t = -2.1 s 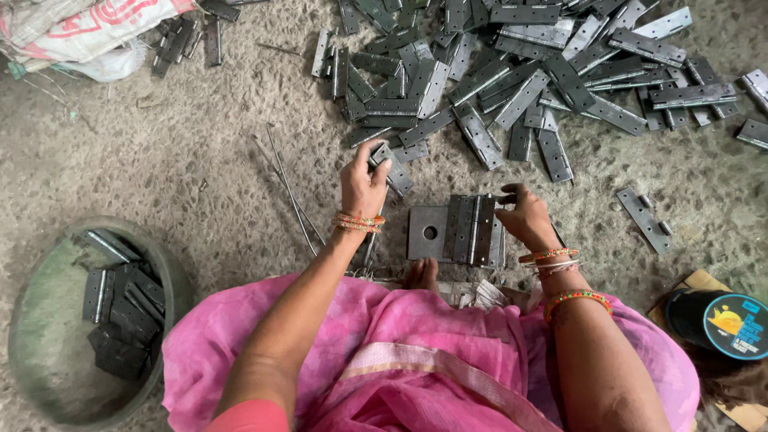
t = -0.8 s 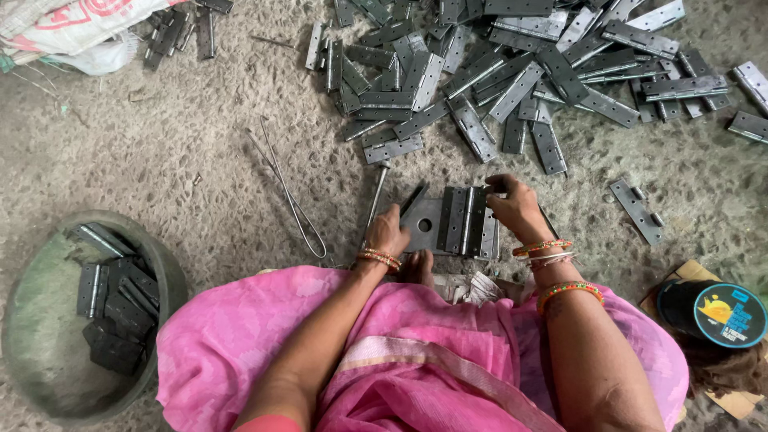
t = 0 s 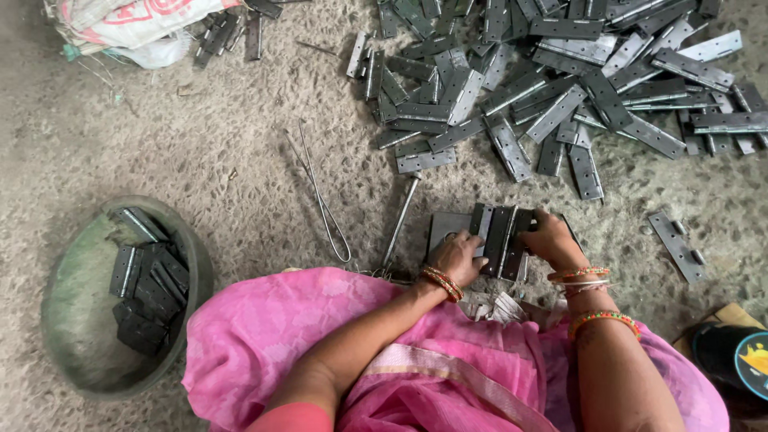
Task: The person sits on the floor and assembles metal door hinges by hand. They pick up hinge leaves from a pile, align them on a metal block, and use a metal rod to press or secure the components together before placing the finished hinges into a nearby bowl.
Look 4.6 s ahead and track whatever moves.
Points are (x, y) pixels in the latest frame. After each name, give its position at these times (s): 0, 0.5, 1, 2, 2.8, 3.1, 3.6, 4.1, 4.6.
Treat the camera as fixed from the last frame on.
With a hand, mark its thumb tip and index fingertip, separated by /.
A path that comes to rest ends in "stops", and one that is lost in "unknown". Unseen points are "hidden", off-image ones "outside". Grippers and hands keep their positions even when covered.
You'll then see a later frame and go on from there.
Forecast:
steel door hinge: (426, 160) (426, 160) (432, 159) (446, 186) (452, 189) (452, 208) (500, 225) (510, 238) (510, 238)
steel door hinge: (456, 133) (456, 133) (456, 133) (456, 133) (456, 133) (456, 133) (456, 133) (456, 133) (457, 166)
left hand: (483, 261)/(476, 243) (400, 163)/(387, 159) (418, 154)/(405, 161) (435, 185)/(435, 174) (435, 194)/(442, 174) (439, 205)/(451, 184) (491, 207)/(484, 179) (453, 146)/(452, 128) (451, 175)/(443, 176)
right hand: (522, 236)/(529, 220) (520, 239)/(525, 211) (520, 240)/(526, 214) (518, 235)/(525, 209) (520, 223)/(527, 200) (521, 217)/(525, 193) (500, 236)/(509, 227) (514, 245)/(531, 231) (516, 235)/(539, 212)

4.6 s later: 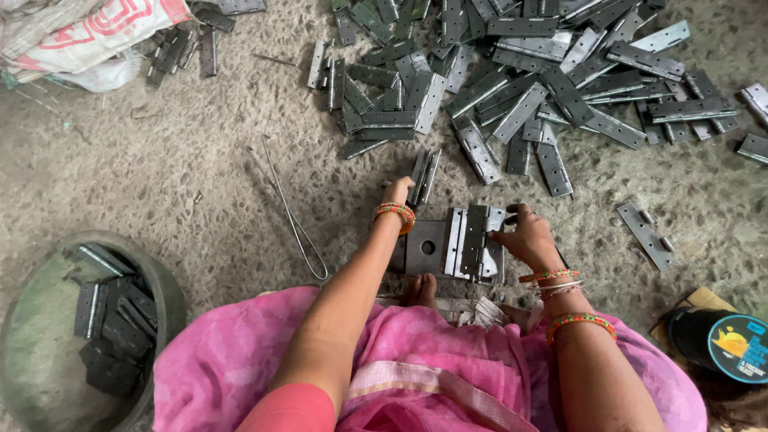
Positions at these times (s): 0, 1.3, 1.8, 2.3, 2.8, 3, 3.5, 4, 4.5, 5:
stack of steel hinges: (475, 244) (475, 244) (475, 244) (475, 244) (475, 244) (475, 244) (479, 239) (482, 234) (512, 242) (518, 246)
steel door hinge: (424, 176) (396, 242) (416, 248) (411, 257) (438, 214) (481, 240) (467, 248) (471, 236) hidden hidden
left hand: (422, 181)/(414, 182) (379, 216)/(377, 202) (396, 228)/(404, 208) (395, 226)/(406, 203) (427, 192)/(436, 179) (475, 249)/(488, 242) (472, 234)/(452, 218) (489, 248)/(450, 222) (515, 253)/(483, 216) (512, 254)/(490, 225)
right hand: (492, 236)/(513, 210) (508, 236)/(527, 209) (511, 238)/(529, 212) (509, 236)/(526, 210) (512, 220)/(517, 210) (510, 213)/(511, 211) (481, 238)/(521, 210) (492, 222)/(498, 237) (509, 222)/(520, 249) (514, 225)/(513, 238)

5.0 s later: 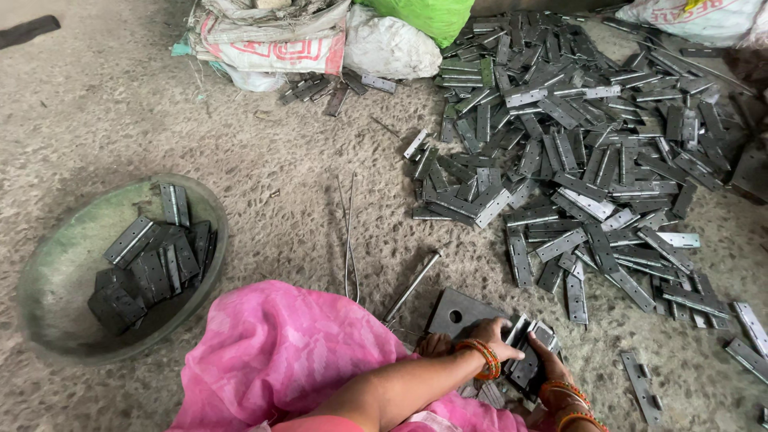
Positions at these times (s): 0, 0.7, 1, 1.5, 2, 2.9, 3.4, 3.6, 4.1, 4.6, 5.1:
stack of steel hinges: (528, 352) (526, 337) (511, 338) (464, 341) (380, 276) (144, 273) stops
left hand: (522, 356)/(508, 325) (530, 355)/(495, 311) (512, 360)/(479, 328) (458, 363)/(449, 338) (358, 302)/(361, 272) (274, 223)/(271, 219) (407, 272)/(410, 279) (391, 262)/(395, 262) (398, 257)/(398, 256) (413, 264)/(413, 266) (411, 270)/(411, 271)
right hand: (529, 332)/(523, 345) (534, 324)/(522, 329) (514, 333)/(515, 330) (466, 336)/(470, 342) (378, 287)/(385, 256) (477, 337)/(478, 320) (456, 372)/(457, 375) (439, 380)/(446, 382) (450, 424)/(452, 416) (444, 409)/(449, 395) (445, 399)/(459, 393)

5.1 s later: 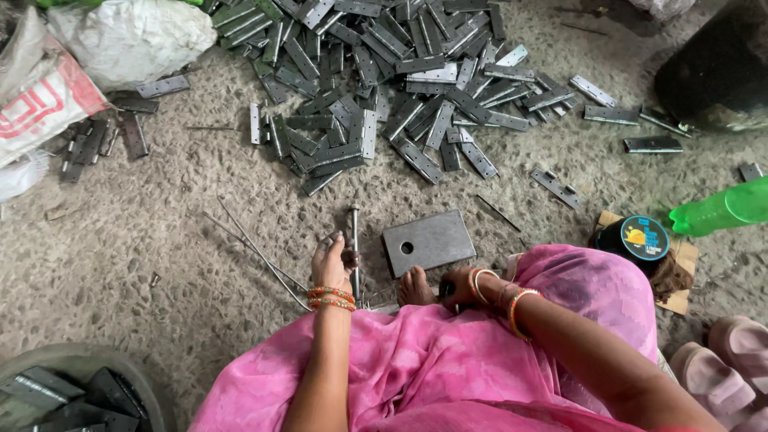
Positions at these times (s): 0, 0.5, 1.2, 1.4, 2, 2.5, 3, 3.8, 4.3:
steel door hinge: (478, 160) (478, 160) (468, 158) (466, 166) (433, 215) (401, 265) (368, 220) (349, 261) (369, 217)
left hand: (338, 237)/(339, 238) (340, 242)/(340, 237) (346, 240)/(348, 240) (348, 244)/(350, 243) (377, 234)/(379, 234) (396, 252)/(397, 252) (383, 223)/(377, 223) (356, 241)/(359, 248) (379, 237)/(360, 221)
right hand: (441, 309)/(446, 295) (482, 190)/(495, 183) (463, 179)/(488, 179) (461, 186)/(481, 191) (458, 212)/(451, 218) (430, 273)/(423, 274) (456, 229)/(450, 226) (451, 234)/(445, 231) (445, 234)/(440, 232)

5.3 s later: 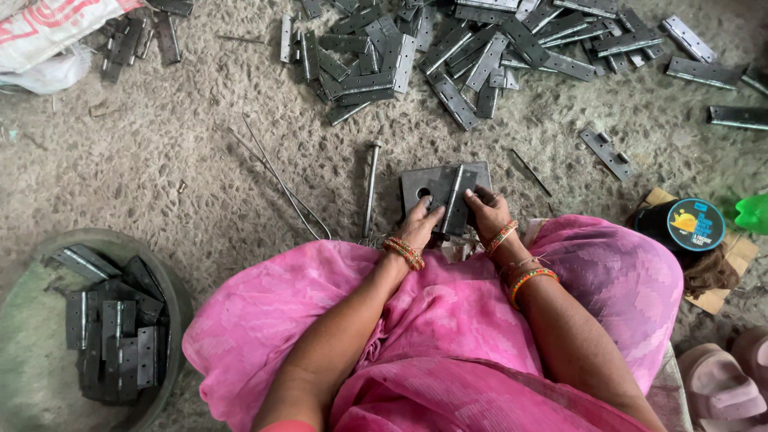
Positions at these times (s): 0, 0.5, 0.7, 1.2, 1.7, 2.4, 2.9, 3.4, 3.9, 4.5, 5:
steel door hinge: (451, 199) (473, 185) stops
steel door hinge: (454, 102) (454, 102) (454, 102) (454, 102) (445, 103) (446, 174) (408, 173) (390, 174) (398, 178) (404, 174) (456, 162)
left hand: (447, 199)/(443, 186) (427, 191)/(423, 182) (425, 189)/(422, 180) (416, 191)/(413, 183) (416, 189)/(415, 183) (432, 202)/(425, 163) (416, 178)/(411, 170) (397, 175)/(395, 176) (404, 179)/(401, 168) (409, 182)/(406, 183) (432, 185)/(432, 160)
right hand: (465, 184)/(459, 179) (479, 163)/(486, 152) (484, 163)/(492, 149) (455, 128)/(467, 109) (441, 133)/(459, 112) (444, 175)/(449, 167) (483, 163)/(481, 158) (470, 157)/(470, 151) (468, 161)/(467, 157) (459, 170)/(456, 163) (450, 161)/(452, 162)

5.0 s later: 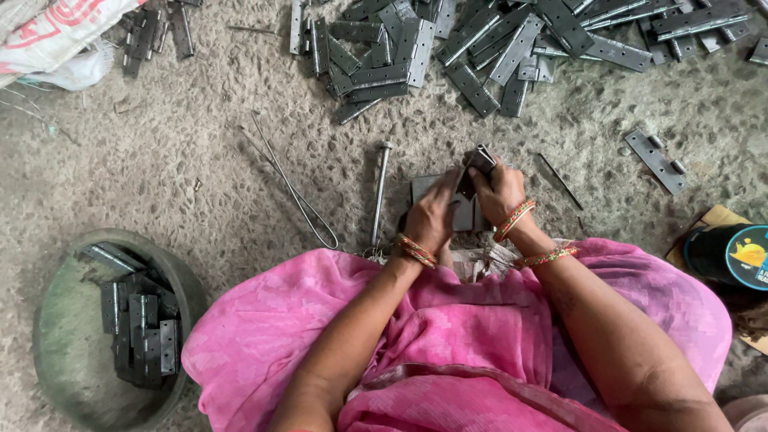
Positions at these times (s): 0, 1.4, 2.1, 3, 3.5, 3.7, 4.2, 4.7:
steel door hinge: (476, 170) (462, 177) (467, 177) (464, 180) (464, 180) (466, 181) (461, 184) (457, 191)
long metal bolt rod: (380, 193) (413, 179) (451, 182) (431, 171) (434, 173) (454, 183) (370, 185) (378, 194)
left hand: (447, 196)/(448, 169) (408, 215)/(406, 196) (429, 213)/(424, 193) (412, 219)/(406, 200) (417, 214)/(409, 198) (430, 216)/(426, 198) (376, 198)/(369, 189) (453, 222)/(435, 192)
right hand: (469, 170)/(473, 169) (457, 182)/(454, 163) (458, 184)/(457, 167) (461, 186)/(456, 171) (460, 187)/(457, 168) (460, 186)/(458, 170) (467, 171)/(464, 171) (461, 176)/(460, 180)

